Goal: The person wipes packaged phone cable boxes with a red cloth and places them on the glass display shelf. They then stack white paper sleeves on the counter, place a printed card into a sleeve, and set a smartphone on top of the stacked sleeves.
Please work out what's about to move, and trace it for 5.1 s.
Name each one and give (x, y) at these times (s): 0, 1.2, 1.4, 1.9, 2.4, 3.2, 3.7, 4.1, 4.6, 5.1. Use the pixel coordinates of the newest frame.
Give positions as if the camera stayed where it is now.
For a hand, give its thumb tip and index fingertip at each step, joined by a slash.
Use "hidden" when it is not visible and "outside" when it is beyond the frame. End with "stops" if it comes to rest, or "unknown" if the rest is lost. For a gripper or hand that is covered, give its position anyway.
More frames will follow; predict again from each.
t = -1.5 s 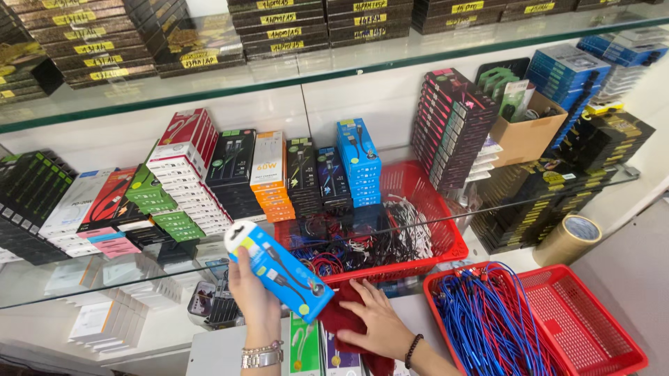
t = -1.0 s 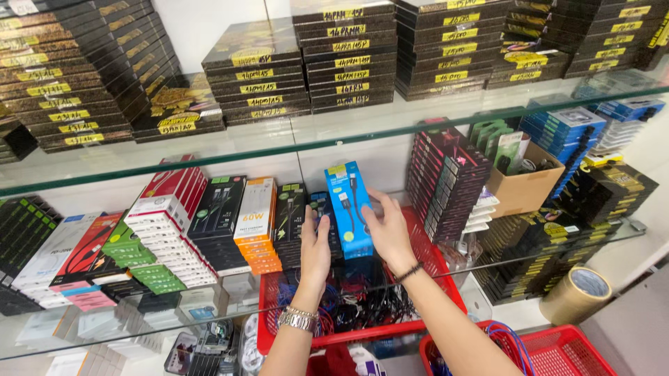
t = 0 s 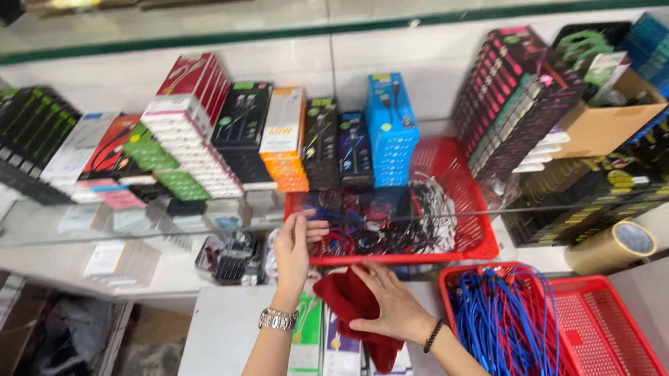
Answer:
red cloth: (353, 308) (329, 246) (380, 237) (379, 243) (343, 310) (359, 309) (370, 309) (346, 321) (376, 275) (323, 240)
green and white cable box: (304, 332) (331, 333) (322, 300) (340, 287) (288, 238) (426, 180) (422, 150) (423, 157) stops
green and white cable box: hidden hidden (304, 372) (304, 372) (304, 372) (304, 372) (304, 372) (304, 372) (286, 329) (309, 320)
left hand: (300, 215)/(314, 212) (314, 282)/(335, 272) (328, 291)/(327, 274) (338, 265)/(334, 243) (265, 222)/(263, 208) (410, 234)/(402, 214) (398, 228)/(396, 215) (276, 260)/(281, 263) (292, 306)/(291, 304) (303, 266)/(316, 258)
right hand: (351, 324)/(351, 266) (329, 275)/(333, 238) (365, 240)/(364, 231) (388, 237)/(376, 223) (343, 331)/(347, 297) (424, 217)/(431, 194) (416, 197)/(421, 175) (345, 351)/(346, 287) (367, 278)/(373, 245) (320, 253)/(338, 226)

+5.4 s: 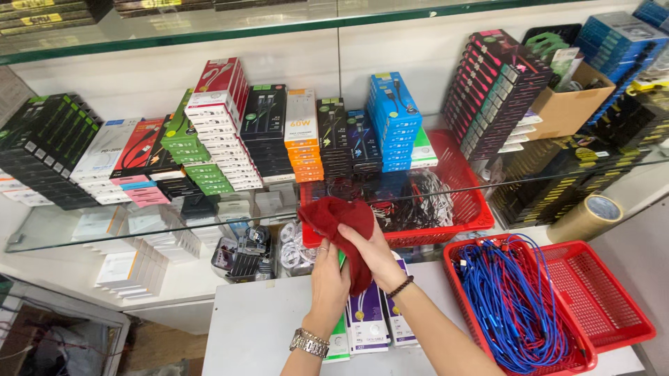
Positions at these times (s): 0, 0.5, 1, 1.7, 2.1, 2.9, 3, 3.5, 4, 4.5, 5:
red cloth: (341, 230) (357, 235) (362, 234) (333, 240) (366, 297) (366, 297) (366, 297) (354, 282) (397, 260) (320, 248) (338, 263)
green and white cable box: (341, 257) (327, 224) (334, 233) (322, 239) (374, 226) (413, 139) (423, 140) stops
green and white cable box: (338, 339) (338, 339) (338, 339) (338, 339) (338, 339) (338, 339) (338, 339) (338, 339) (325, 313) (333, 304) (332, 275)
left hand: (345, 255)/(335, 235) (315, 196)/(317, 189) (305, 205)/(322, 197) (295, 224)/(312, 215) (331, 193)/(345, 187) (386, 192)/(370, 181) (386, 190)/(374, 179) (300, 243)/(306, 247) (328, 303)/(309, 308) (307, 259)/(335, 256) (341, 264)/(339, 245)
right hand: (347, 228)/(350, 209) (356, 233)/(362, 212) (369, 237)/(381, 209) (343, 252)/(351, 218) (387, 258)/(384, 227) (410, 170)/(423, 150) (419, 166)/(433, 145) (358, 300)/(351, 261) (395, 245)/(399, 229) (320, 272)/(322, 245) (338, 236)/(337, 215)

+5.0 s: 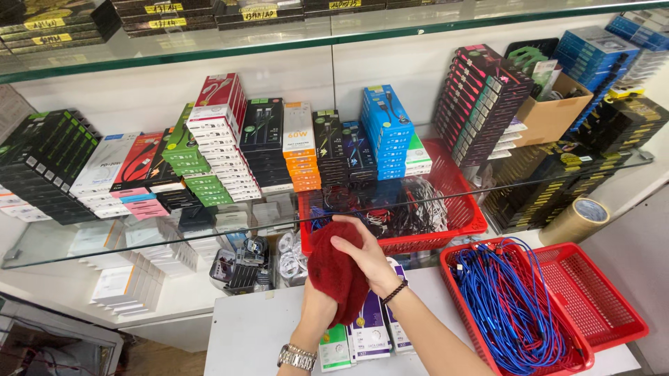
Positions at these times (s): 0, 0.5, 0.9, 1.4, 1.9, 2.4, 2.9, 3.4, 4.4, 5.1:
red cloth: (337, 269) (359, 246) (343, 230) (413, 288) (413, 288) (413, 288) (425, 297) (424, 270) (373, 239) (368, 251)
green and white cable box: (331, 279) (329, 245) (310, 218) (366, 235) (417, 150) (418, 140) stops
green and white cable box: (333, 347) (333, 347) (333, 347) (333, 347) (333, 347) (333, 347) (333, 347) (331, 324) (346, 276) (355, 257)
left hand: (340, 271)/(337, 252) (315, 223)/(317, 212) (310, 221)/(304, 208) (341, 212)/(343, 212) (407, 200)/(394, 186) (378, 207)/(376, 200) (339, 233)/(345, 232) (337, 310)/(310, 306) (356, 265)/(348, 247) (326, 226)/(336, 217)
right hand: (335, 242)/(334, 222) (339, 243)/(349, 215) (336, 258)/(335, 234) (384, 270)/(378, 243) (425, 168)/(429, 157) (419, 185)/(423, 172) (421, 313)/(408, 276) (426, 270)/(436, 243) (367, 234)/(374, 216) (364, 256)/(373, 226)

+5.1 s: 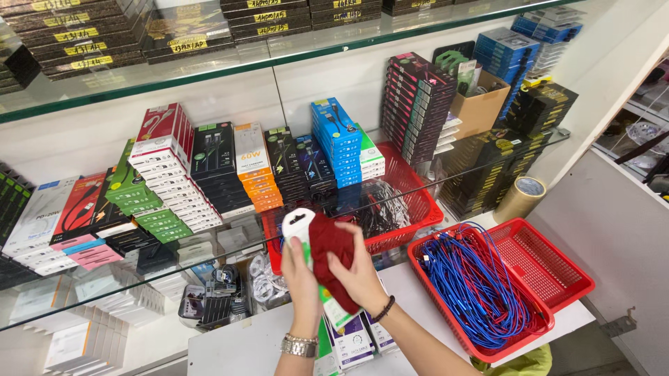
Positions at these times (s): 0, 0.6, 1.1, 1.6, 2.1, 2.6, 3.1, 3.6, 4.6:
red cloth: (332, 256) (375, 282) (398, 289) (398, 289) (398, 289) (395, 306) (386, 261) (309, 281) (358, 218)
green and white cable box: (316, 263) (297, 253) (383, 216) (356, 141) (353, 140) (364, 138) stops
green and white cable box: (325, 347) (325, 347) (325, 347) (325, 347) (325, 347) (325, 347) (315, 339) (293, 297) (331, 260)
left hand: (289, 240)/(298, 229) (255, 242)/(267, 233) (356, 203)/(344, 192) (316, 153)/(302, 155) (326, 145)/(306, 156) (307, 227)/(317, 234) (313, 314)/(292, 322) (277, 280)/(277, 265) (326, 244)/(317, 235)
right hand: (329, 262)/(335, 232) (369, 279)/(372, 255) (393, 241)/(389, 216) (359, 156)/(367, 143) (355, 156)/(364, 142) (385, 300)/(386, 273) (384, 256)/(395, 232) (318, 308)/(318, 268) (352, 211)/(356, 197)

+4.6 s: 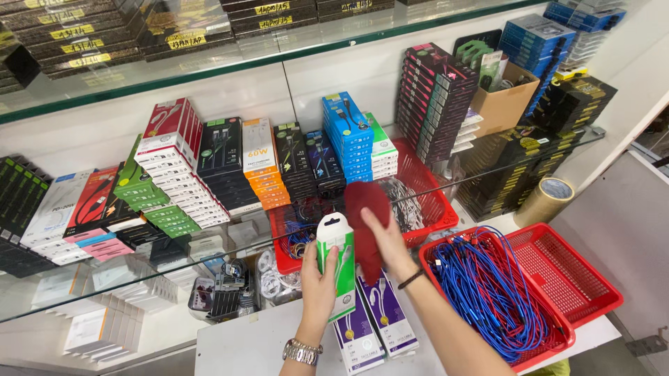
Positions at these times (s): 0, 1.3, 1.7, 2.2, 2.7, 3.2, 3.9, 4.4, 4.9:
red cloth: (367, 221) (420, 261) (456, 267) stops
green and white cable box: (337, 265) (360, 238) (400, 221) (375, 134) (368, 129) (373, 126) stops
stack of black and pink cable boxes: (434, 102) (434, 102) (434, 102) (434, 102) (434, 102) (434, 102) (429, 125) (443, 151) (409, 220)
left hand: (333, 247)/(325, 236) (323, 220)/(328, 212) (362, 200)/(360, 192) (333, 143)/(315, 149) (331, 145)/(317, 153) (418, 167)/(408, 160) (391, 143)/(414, 149) (411, 172)/(424, 172) (371, 240)/(391, 232)
right hand: (362, 212)/(367, 197) (416, 268)/(428, 246) (411, 246)/(404, 218) (372, 155)/(382, 135) (364, 152)/(375, 135) (442, 160)/(437, 158) (444, 139)/(419, 147) (445, 174)/(423, 180) (421, 233)/(394, 236)

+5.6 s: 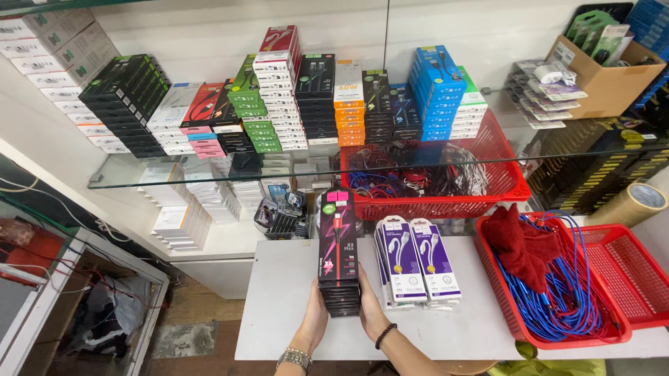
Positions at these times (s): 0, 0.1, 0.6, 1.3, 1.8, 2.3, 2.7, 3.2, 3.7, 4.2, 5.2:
red cloth: (520, 249) (520, 249) (520, 249) (496, 238) (447, 205) (463, 189) (462, 180) (466, 208) (508, 251) (519, 253) (519, 253)
purple and white cable box: (400, 259) (400, 259) (400, 259) (381, 254) (426, 246) (435, 222) (432, 205) (395, 212) (422, 211) (502, 157) (468, 117)
left hand: (315, 276)/(331, 268) (316, 279)/(331, 271) (299, 254)/(298, 247) (394, 264)/(356, 242) (397, 214)/(412, 209) (441, 227)/(427, 204) (441, 214)/(426, 193) (373, 194)/(371, 183) (402, 187)/(408, 187) (466, 189)/(450, 168) (381, 227)/(372, 217)
right hand: (361, 267)/(351, 262) (360, 271)/(351, 266) (363, 272)/(351, 278) (494, 251)/(507, 234) (419, 231)/(432, 196) (442, 187)/(443, 172) (452, 170)/(455, 157) (447, 217)/(456, 193) (495, 248)/(505, 233) (511, 173)/(517, 157) (478, 242)/(497, 208)

